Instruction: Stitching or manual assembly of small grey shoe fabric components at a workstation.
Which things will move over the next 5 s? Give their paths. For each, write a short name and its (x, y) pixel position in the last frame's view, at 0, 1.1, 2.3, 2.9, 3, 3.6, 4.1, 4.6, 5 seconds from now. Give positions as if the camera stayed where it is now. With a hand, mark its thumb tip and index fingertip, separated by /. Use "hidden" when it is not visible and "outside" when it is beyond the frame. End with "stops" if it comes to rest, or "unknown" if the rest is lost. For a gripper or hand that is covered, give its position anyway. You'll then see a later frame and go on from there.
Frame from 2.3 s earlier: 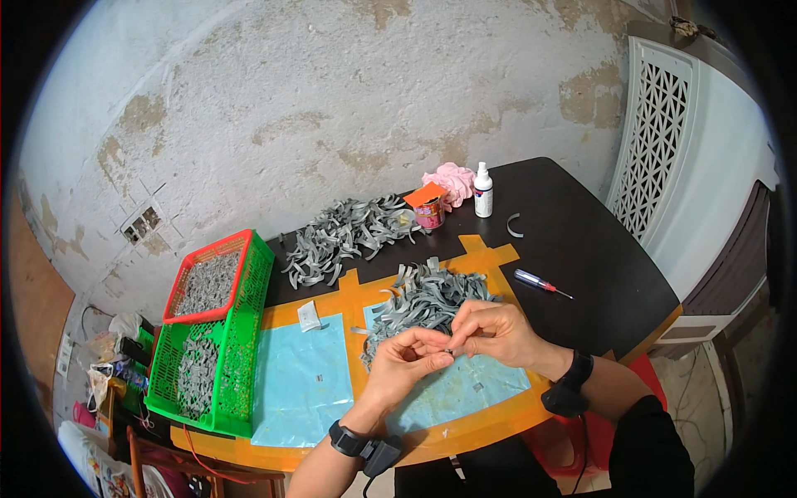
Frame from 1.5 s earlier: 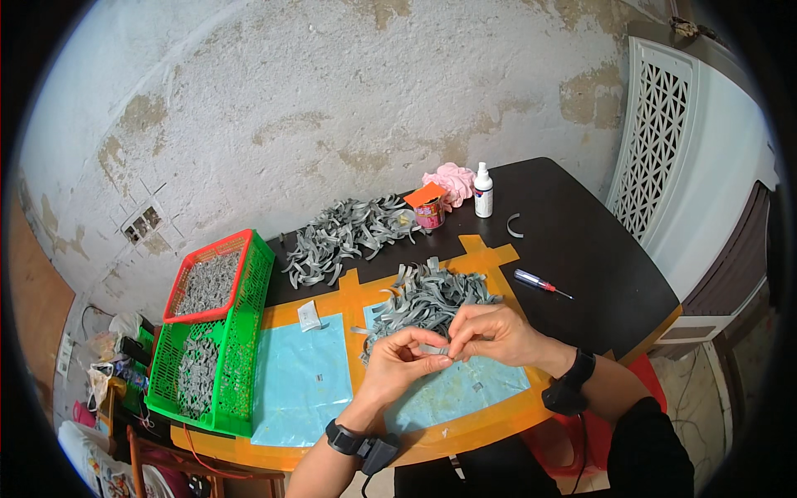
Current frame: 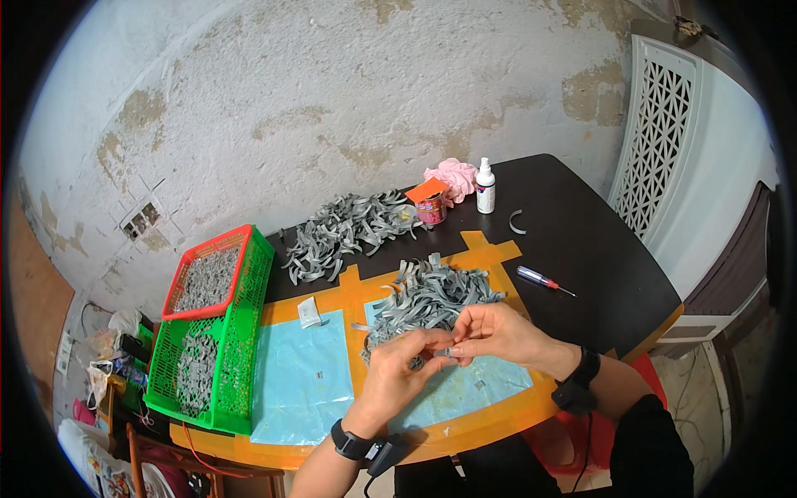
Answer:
right hand: (459, 350)/(458, 343) (461, 342)/(467, 326) (459, 349)/(464, 332) (458, 350)/(468, 342) (459, 349)/(470, 341) (460, 348)/(471, 341) (462, 336)/(475, 331) (460, 339)/(476, 329) (458, 347)/(474, 336)

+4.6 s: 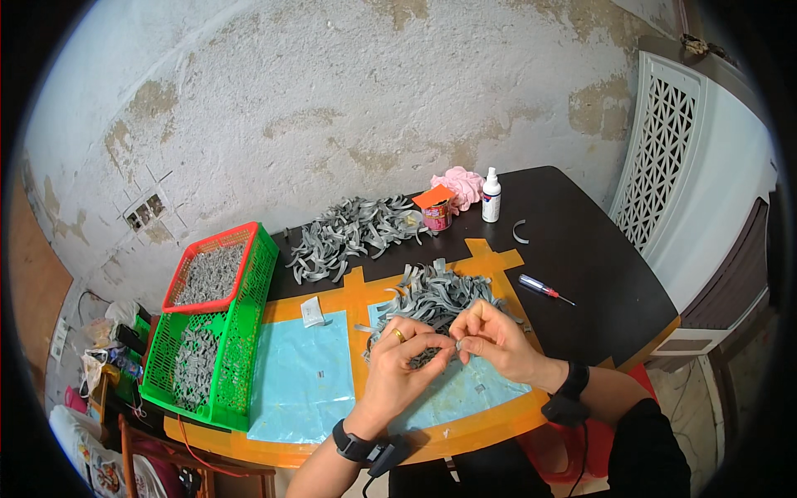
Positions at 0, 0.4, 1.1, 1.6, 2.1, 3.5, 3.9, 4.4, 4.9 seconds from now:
left hand: (446, 350)/(449, 343) (445, 359)/(446, 351) (445, 361)/(442, 356) (445, 359)/(440, 353) (437, 353)/(432, 351) (241, 302)/(233, 285) (431, 381)/(430, 368) (422, 364)/(424, 356) (417, 333)/(419, 326)
right hand: (463, 342)/(479, 333) (461, 349)/(477, 339) (461, 351)/(476, 343) (460, 351)/(464, 342) (463, 351)/(458, 341) (473, 346)/(479, 340) (470, 329)/(479, 324) (468, 332)/(460, 324) (478, 313)/(463, 318)

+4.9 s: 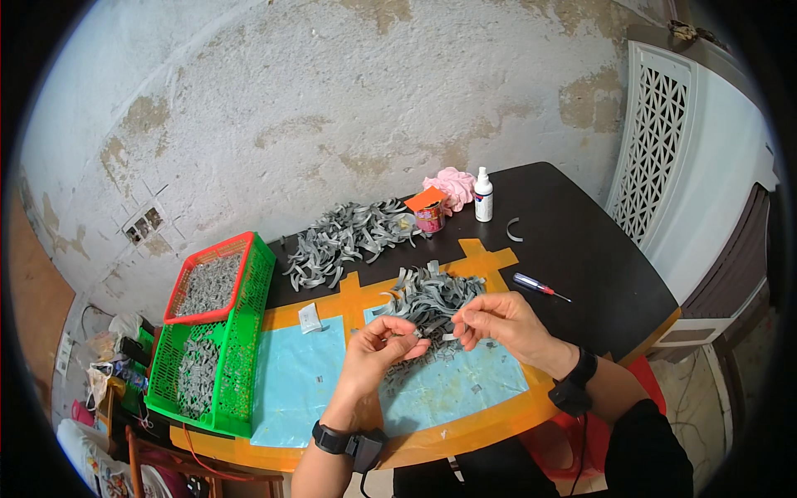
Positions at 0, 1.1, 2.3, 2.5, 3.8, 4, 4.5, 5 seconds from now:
small grey fabric strip: (450, 336) (449, 353) (444, 353) (442, 349) (447, 358) stops
small grey buckle: (417, 335) (446, 354) (446, 354) (446, 350) (447, 359) stops
left hand: (412, 336)/(414, 329) (443, 358)/(451, 342) (444, 359)/(451, 346) (441, 353)/(444, 339) (442, 360)/(446, 351) stops
right hand: (471, 315)/(457, 319) (460, 353)/(451, 350) (458, 357)/(457, 339) (458, 350)/(456, 335) (468, 362)/(456, 364) (465, 360)/(459, 359) stops

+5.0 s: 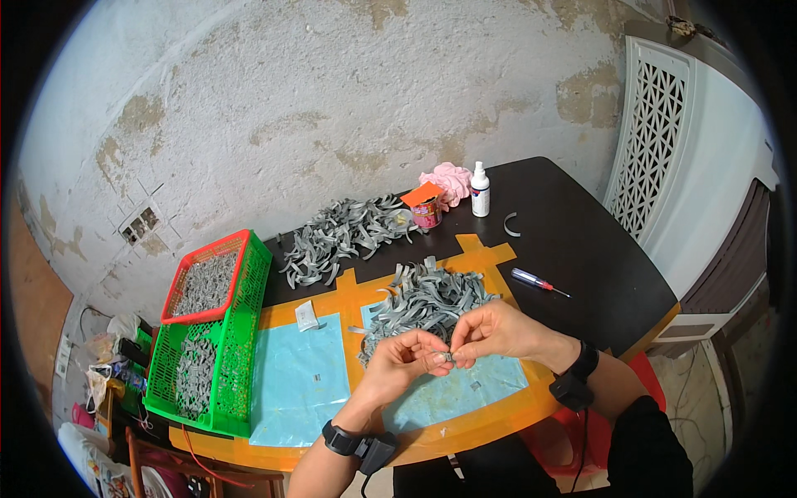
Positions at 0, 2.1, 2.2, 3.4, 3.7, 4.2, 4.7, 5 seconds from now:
small grey fabric strip: (448, 357) (442, 342) (442, 341) (444, 347) (445, 344) (446, 349) (447, 355) (448, 358)
small grey buckle: (448, 357) (438, 339) (438, 339) (444, 347) (445, 344) (446, 349) (447, 355) (448, 358)
left hand: (444, 357)/(447, 350) (435, 343)/(432, 329) (433, 341)/(431, 325) (446, 355)/(446, 337) (451, 354)/(448, 337) (445, 355)/(444, 341) (447, 363)/(444, 349) (448, 364)/(446, 351)
right hand: (461, 356)/(458, 351) (460, 338)/(451, 333) (460, 342)/(449, 336) (457, 343)/(451, 330) (459, 342)/(453, 325) (457, 349)/(449, 329) (456, 355)/(452, 335) (456, 357)/(453, 336)

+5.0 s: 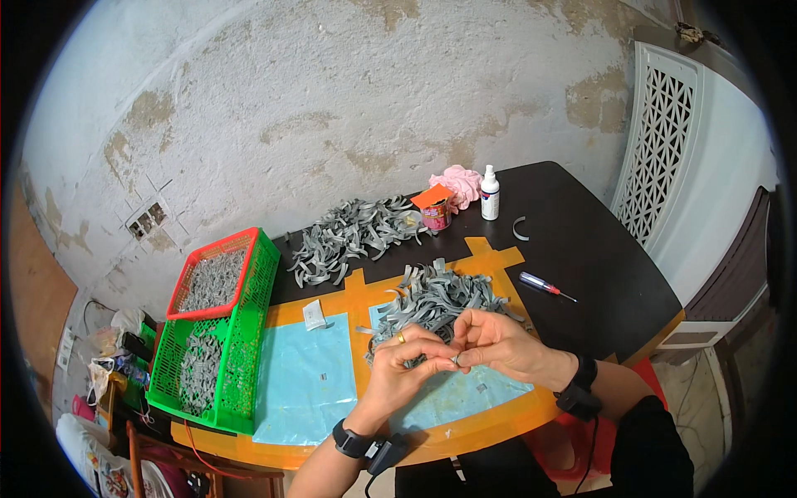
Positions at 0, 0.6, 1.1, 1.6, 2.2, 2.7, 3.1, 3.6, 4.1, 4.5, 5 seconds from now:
small grey fabric strip: (456, 360) (459, 358) (457, 361) (457, 356) (454, 355) (455, 353) (454, 353) (454, 352) (451, 353) (451, 354) (440, 342)
small grey buckle: (456, 360) (456, 361) (457, 361) (457, 356) (454, 355) (455, 353) (454, 353) hidden hidden hidden (440, 342)
left hand: (455, 366)/(453, 352) (458, 363)/(456, 350) (458, 366)/(456, 353) (458, 362)/(449, 353) (457, 362)/(448, 359) (457, 361)/(449, 358) (455, 360)/(447, 355) (449, 354)/(449, 349) (452, 354)/(450, 351) (452, 353)/(451, 353) (434, 335)/(433, 338)
right hand: (464, 359)/(461, 338) (464, 355)/(462, 340) (464, 361)/(464, 339) (464, 357)/(470, 333) (463, 357)/(464, 337) (467, 356)/(459, 344) (467, 353)/(457, 347) (465, 354)/(458, 343) (462, 348)/(457, 350) (463, 350)/(459, 355) (459, 346)/(454, 337)

